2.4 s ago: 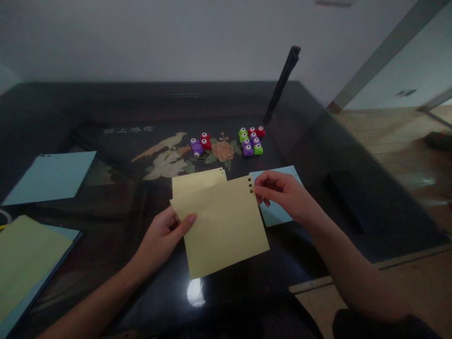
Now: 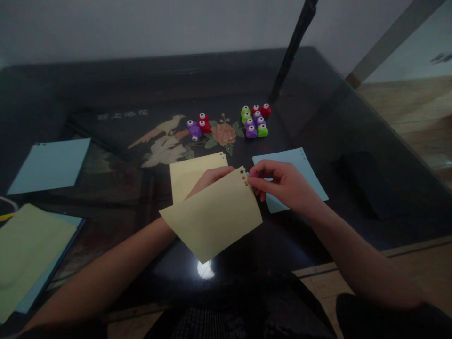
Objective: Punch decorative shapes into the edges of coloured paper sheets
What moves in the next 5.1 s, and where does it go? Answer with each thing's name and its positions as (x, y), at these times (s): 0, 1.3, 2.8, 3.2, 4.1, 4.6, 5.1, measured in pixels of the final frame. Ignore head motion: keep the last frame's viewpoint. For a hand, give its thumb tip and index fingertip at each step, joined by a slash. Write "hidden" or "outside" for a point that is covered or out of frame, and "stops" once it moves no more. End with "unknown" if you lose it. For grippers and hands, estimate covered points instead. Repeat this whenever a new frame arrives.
yellow paper sheet: (213, 212) (212, 214) (212, 219) (214, 220) (220, 224) (221, 230) (220, 222)
left hand: (241, 185)/(241, 186) (244, 188)/(245, 189) (251, 200)/(244, 192) (251, 201)/(245, 193) (236, 180)/(236, 181) (238, 172)/(241, 173) (238, 167)/(240, 167)
right hand: (247, 180)/(249, 182) (248, 187)/(250, 189) (247, 189)/(249, 187) (244, 190)/(250, 188) (256, 198)/(261, 197) (250, 201)/(255, 198) (248, 192)/(254, 187)

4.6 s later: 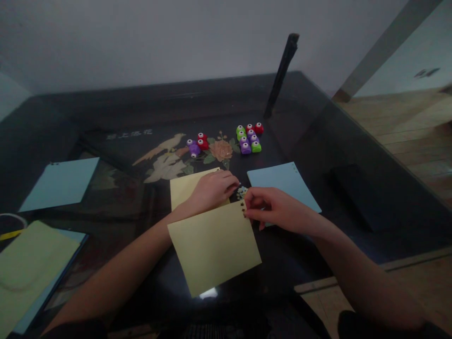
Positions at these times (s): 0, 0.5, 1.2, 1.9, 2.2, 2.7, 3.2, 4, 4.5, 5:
yellow paper sheet: (215, 245) (214, 237) (224, 207) (282, 174) (298, 189) (284, 193) stops
left hand: (234, 187)/(237, 187) (233, 182)/(236, 182) (201, 183)/(201, 185) (247, 151)/(244, 153) (268, 162)/(266, 161) (259, 170)/(259, 170) (258, 171)/(258, 170) (247, 178)/(261, 175) (259, 177)/(270, 171) (261, 214)/(258, 191)
right hand: (243, 216)/(248, 213) (241, 206)/(247, 202) (254, 179)/(252, 178) (317, 184)/(321, 171) (328, 197)/(328, 187) (313, 201)/(313, 193) (312, 200)/(313, 195) (307, 212)/(302, 200) (313, 203)/(309, 194) (315, 175)/(309, 172)

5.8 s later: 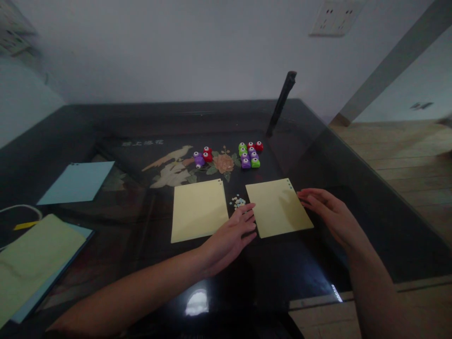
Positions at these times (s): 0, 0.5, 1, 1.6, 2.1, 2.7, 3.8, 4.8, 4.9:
yellow paper sheet: (199, 209) (199, 209) (199, 209) (199, 212) (192, 203) (188, 185) (151, 190) (210, 208) (213, 219)
purple craft punch: (200, 162) (200, 162) (200, 162) (200, 162) (200, 162) hidden (199, 163) (249, 184) (252, 191)
left hand: (258, 227)/(257, 206) (182, 189)/(189, 181) (189, 207)/(186, 186) (187, 206)/(187, 189) (181, 185)/(180, 186) (175, 179)/(175, 181) (139, 188)/(143, 187) (194, 200)/(196, 205) (197, 207)/(197, 211)
right hand: (306, 196)/(301, 193) (280, 186)/(278, 181) (217, 195)/(212, 177) (221, 196)/(219, 186) (218, 188)/(221, 183) (214, 168)/(220, 168) (200, 167)/(195, 161) (251, 185)/(246, 182) (252, 190)/(248, 188)

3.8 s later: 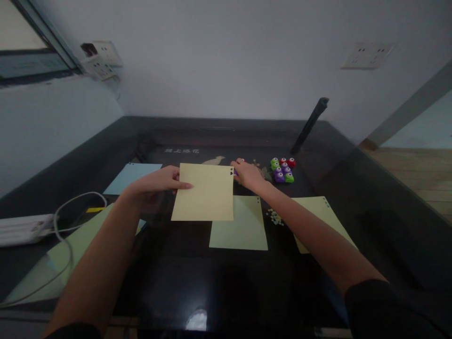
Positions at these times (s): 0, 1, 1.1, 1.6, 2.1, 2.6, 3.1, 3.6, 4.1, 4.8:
yellow paper sheet: (204, 191) (260, 214) (261, 224) (260, 233) (259, 232) (259, 233) stops
purple craft punch: (234, 172) (292, 196) (295, 203) (297, 208) (296, 211) (296, 211) (292, 214) stops
left hand: (192, 189)/(191, 188) (241, 205)/(238, 210) (243, 211)/(239, 216) (238, 219)/(232, 232) (238, 219)/(233, 230) (239, 220)/(232, 230) (239, 221)/(225, 232) stops
right hand: (236, 176)/(232, 170) (296, 197)/(288, 194) (298, 202)/(290, 200) (297, 204)/(288, 207) (295, 206)/(288, 208) (294, 208)/(288, 209) (287, 215)/(284, 211) (284, 221)/(283, 214) stops

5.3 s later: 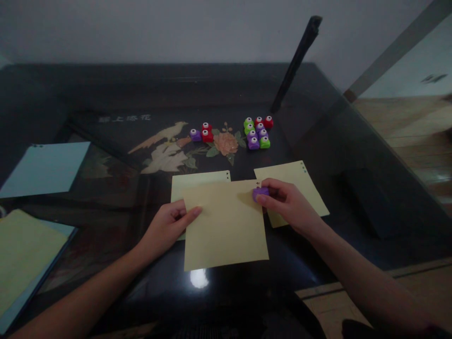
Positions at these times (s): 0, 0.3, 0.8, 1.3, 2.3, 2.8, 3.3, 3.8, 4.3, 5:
purple craft punch: (261, 194) (260, 194) (261, 193) (261, 192) (260, 192) (258, 193) (258, 193) (258, 190) (260, 186) (277, 163)
left hand: (201, 211)/(184, 226) (200, 211)/(184, 225) (201, 211)/(186, 226) (200, 211)/(184, 226) (202, 213)/(197, 220) (206, 213)/(205, 215) (203, 212)/(202, 215) (203, 210)/(204, 211) stops
right hand: (253, 197)/(257, 197) (252, 196)/(255, 196) (252, 195)/(256, 196) (252, 195)/(256, 195) (252, 193)/(255, 193) (249, 195)/(255, 195) (250, 197)/(253, 194) (253, 191)/(251, 187) (259, 181)/(255, 191) (278, 162)/(271, 157)

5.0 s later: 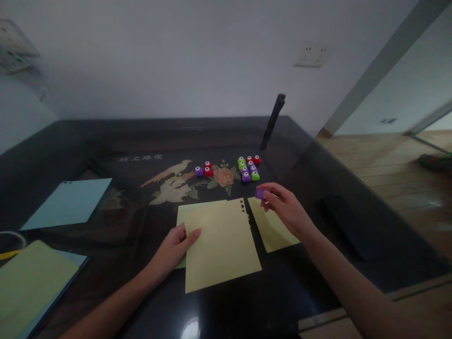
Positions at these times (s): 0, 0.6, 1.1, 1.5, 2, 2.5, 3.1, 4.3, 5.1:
yellow paper sheet: (219, 243) (219, 243) (220, 243) (221, 246) (218, 234) (218, 227) (273, 204) (281, 218) (280, 219)
purple craft punch: (261, 193) (262, 165) stops
left hand: (207, 231)/(203, 235) (207, 232)/(207, 233) (205, 232)/(208, 231) (207, 235)/(207, 237) (200, 227)/(201, 226) (194, 219)/(196, 217) (240, 183)/(243, 186) (251, 198)/(252, 197) (252, 186)/(249, 187)
right hand: (262, 192)/(258, 188) (260, 161)/(261, 160) unknown

